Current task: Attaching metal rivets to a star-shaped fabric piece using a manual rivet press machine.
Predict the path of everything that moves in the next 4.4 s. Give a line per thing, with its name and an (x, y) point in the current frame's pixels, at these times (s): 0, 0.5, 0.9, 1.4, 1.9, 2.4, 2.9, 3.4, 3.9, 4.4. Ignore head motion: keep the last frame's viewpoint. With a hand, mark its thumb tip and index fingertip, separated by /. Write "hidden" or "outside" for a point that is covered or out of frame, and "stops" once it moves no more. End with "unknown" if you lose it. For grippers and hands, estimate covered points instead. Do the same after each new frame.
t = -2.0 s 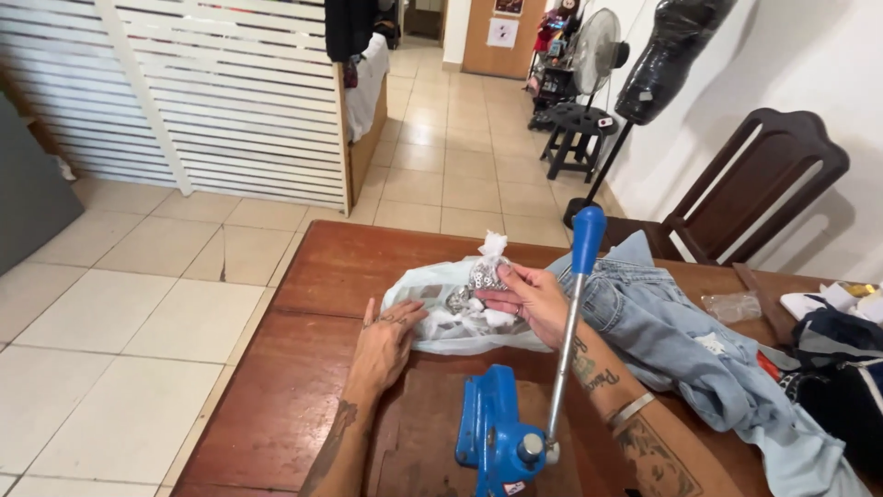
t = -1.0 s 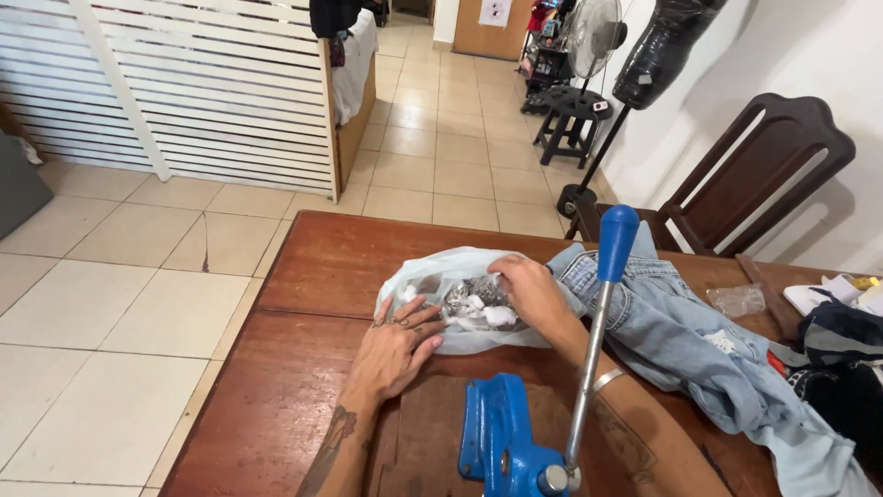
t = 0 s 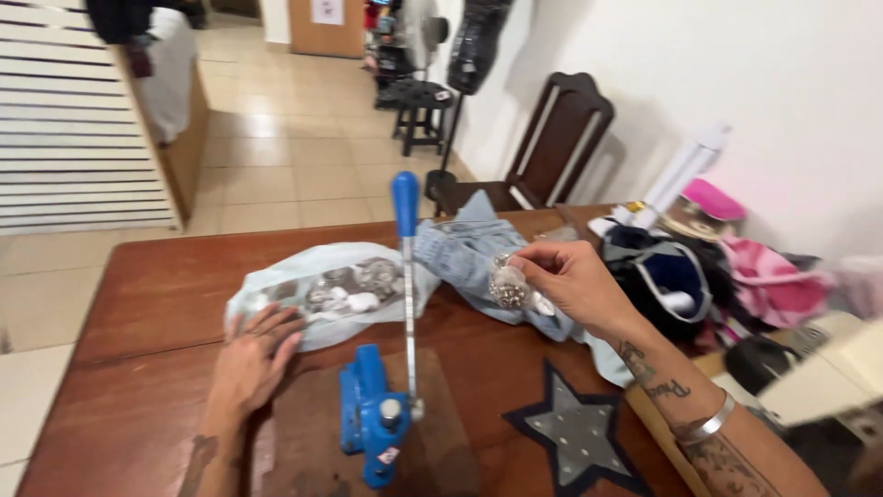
small clear bag of rivet caps: (510, 284) (491, 377) (491, 377) (491, 377) (491, 377) (491, 377) (489, 387) outside outside outside
small clear bag of rivet posts: hidden hidden (358, 284) (367, 277) (363, 276) (379, 281) (465, 336) stops
left hand: (298, 338)/(306, 324) (299, 336)/(306, 315) (309, 343)/(300, 365) (309, 339)/(302, 357) (307, 337)/(302, 356) (306, 336)/(305, 350) (233, 348)/(230, 329) outside outside outside
right hand: (512, 261)/(505, 272) (424, 287)/(417, 281) (352, 273)/(343, 266) (369, 258)/(358, 254) (359, 260)/(356, 256) (377, 271)/(364, 271) (497, 408)/(485, 376) outside outside outside

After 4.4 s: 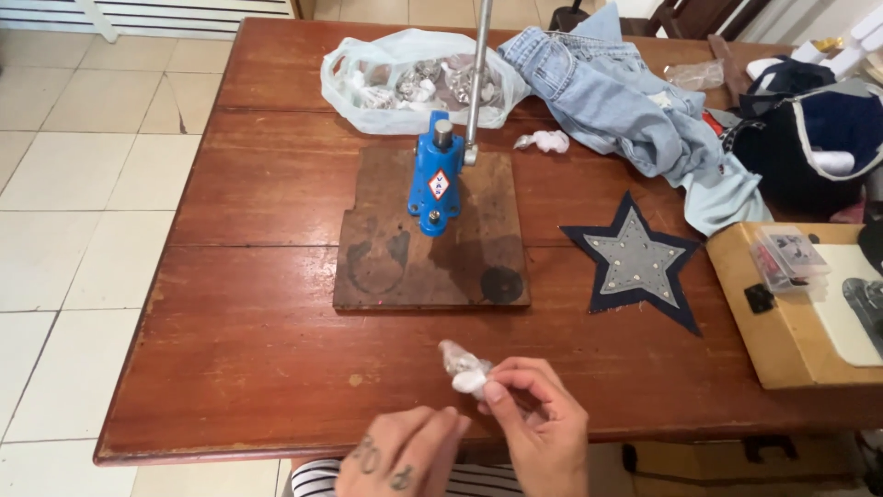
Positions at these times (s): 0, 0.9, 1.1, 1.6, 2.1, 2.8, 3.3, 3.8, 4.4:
small clear bag of rivet caps: (466, 370) (464, 416) (459, 409) (490, 403) (414, 373) (392, 429) (221, 213) (237, 201) (257, 235)
left hand: (466, 418)/(455, 411) (462, 420)/(465, 406) (420, 376)/(415, 369) (515, 448)/(507, 416) (363, 350)/(371, 335) (367, 352)/(360, 345) (190, 154)/(184, 141) (263, 253)/(263, 209) (246, 271)/(251, 259)
right hand: (491, 386)/(486, 386) (480, 417)/(473, 424) (493, 421)/(487, 428) (477, 422)/(508, 402) (492, 388)/(495, 397) (401, 482)/(419, 472) (219, 194)/(268, 225) (280, 225)/(287, 210) (285, 225)/(294, 234)

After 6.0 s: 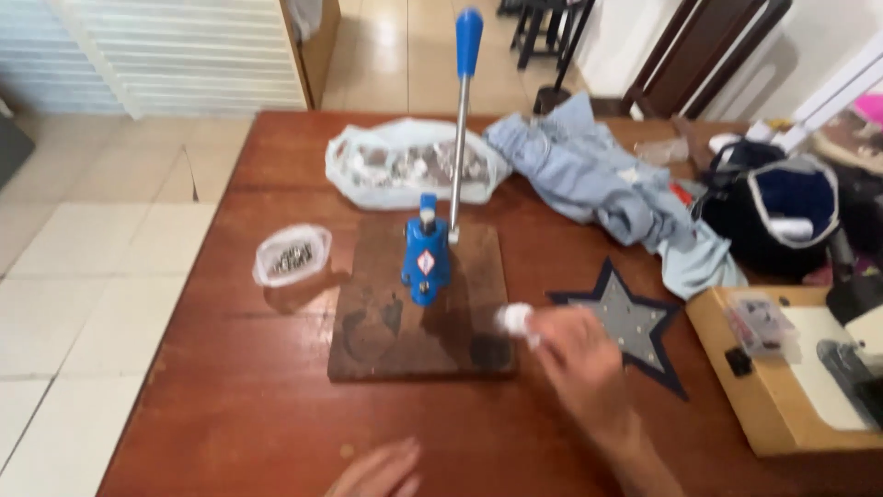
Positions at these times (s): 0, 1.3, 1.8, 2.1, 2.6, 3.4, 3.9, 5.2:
small clear bag of rivet posts: (516, 322) (458, 486) (455, 482) outside (434, 476) (434, 463) (469, 468) (467, 442)
left hand: (427, 460)/(428, 434) (446, 475)/(437, 484) (434, 454)/(435, 478) (439, 456)/(447, 466) (427, 445)/(429, 445) (390, 454)/(404, 449) (470, 471)/(452, 443) (449, 441)/(446, 427)
right hand: (537, 335)/(536, 322) (493, 483)/(480, 489) (481, 476)/(457, 483) (456, 488)/(455, 470) (457, 473)/(455, 446) (477, 455)/(482, 450) (492, 443)/(493, 434) (492, 455)/(477, 448)

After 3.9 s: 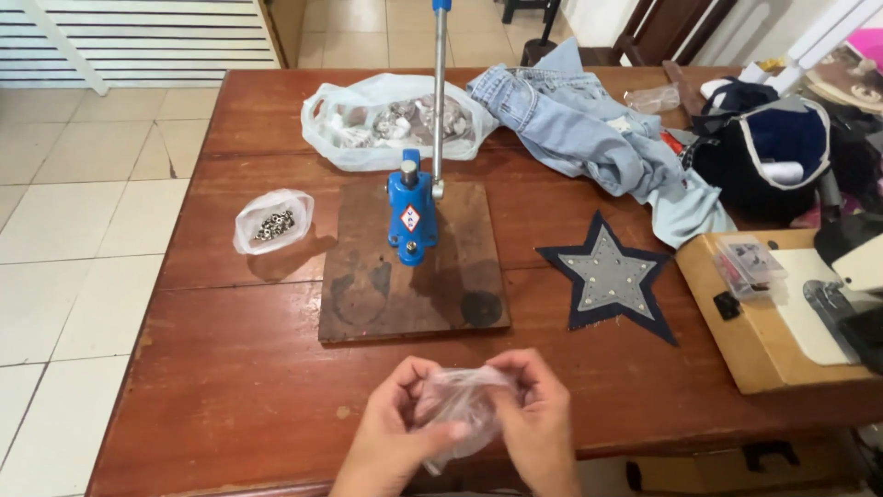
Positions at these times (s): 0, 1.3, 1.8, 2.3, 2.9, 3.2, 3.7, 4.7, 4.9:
small clear bag of rivet posts: (459, 410) (458, 388) (449, 374) (456, 389) (439, 382) (438, 387) (439, 392) (445, 375) (446, 374)
left hand: (460, 412)/(441, 387) (439, 386)/(436, 373) (421, 402)/(435, 374) (433, 412)/(426, 419) (413, 401)/(415, 403) (416, 405)/(422, 410) (413, 411)/(421, 412) (415, 391)/(424, 385) (415, 389)/(424, 385)
right hand: (482, 386)/(482, 377) (483, 399)/(468, 393) (476, 378)/(459, 377) (465, 373)/(462, 372) (445, 389)/(437, 379) (429, 379)/(429, 379) (439, 404)/(449, 393) (451, 367)/(444, 360) (453, 369)/(443, 361)

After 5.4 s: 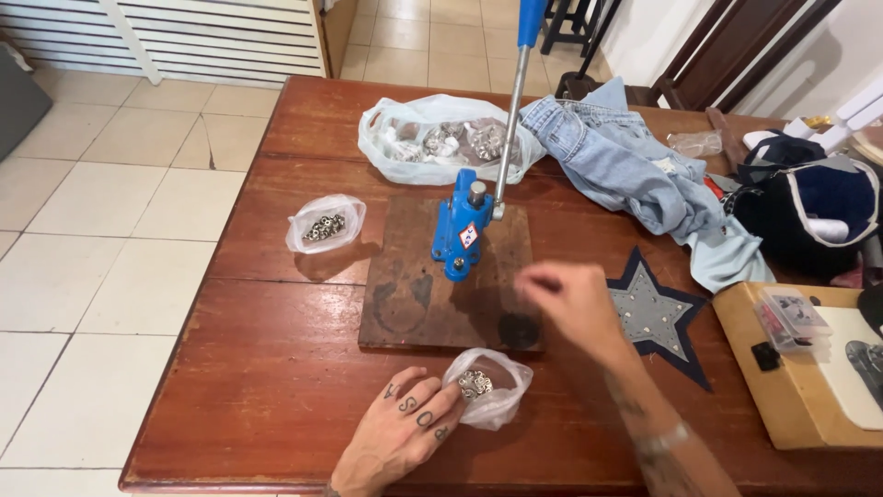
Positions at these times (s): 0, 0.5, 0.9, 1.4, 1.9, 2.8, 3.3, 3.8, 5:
blue rivet press on wooden base: (462, 231) (462, 231) (462, 231) (462, 231) (462, 231) (460, 234) (467, 276) (465, 275) (459, 260)
small clear bag of rivet posts: (486, 388) (485, 385) (482, 384) (503, 397) (595, 213) (612, 208) stops
pinch of small metal rivets: (520, 283) (508, 225) (520, 246) stops
left hand: (447, 401)/(462, 395) (445, 402)/(460, 397) (445, 404)/(458, 395) (476, 411)/(491, 394) (381, 329)/(381, 302) (411, 335)/(364, 282) (395, 360)/(360, 327) (415, 408)/(358, 332) (276, 394)/(268, 384)
right hand: (518, 287)/(513, 280) (514, 227)/(503, 222) (519, 231)/(521, 227) (513, 430)/(487, 358) (588, 258)/(592, 232) (491, 338)/(477, 312) (488, 399)/(482, 367) (499, 388)/(491, 354) (458, 296)/(462, 292)

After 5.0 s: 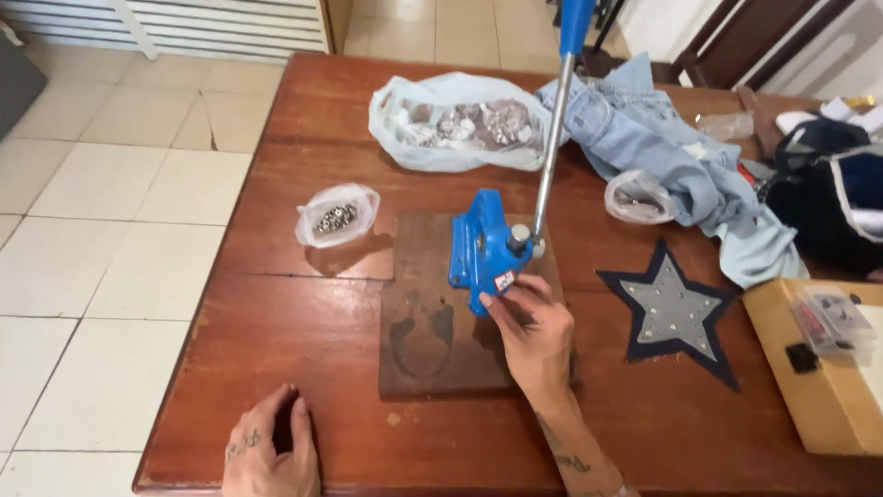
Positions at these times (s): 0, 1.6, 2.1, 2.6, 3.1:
star-shaped denim patch: (672, 309) (692, 375) (573, 490) (501, 447) (441, 418)
left hand: (297, 394)/(288, 383) (444, 473)/(451, 455) (530, 444)/(519, 407) (476, 407)/(468, 389) (443, 425)/(418, 434)
right hand: (486, 295)/(490, 290) (696, 347)/(700, 337) (561, 471)/(555, 444) (503, 412)/(504, 414) (479, 488)/(489, 415)

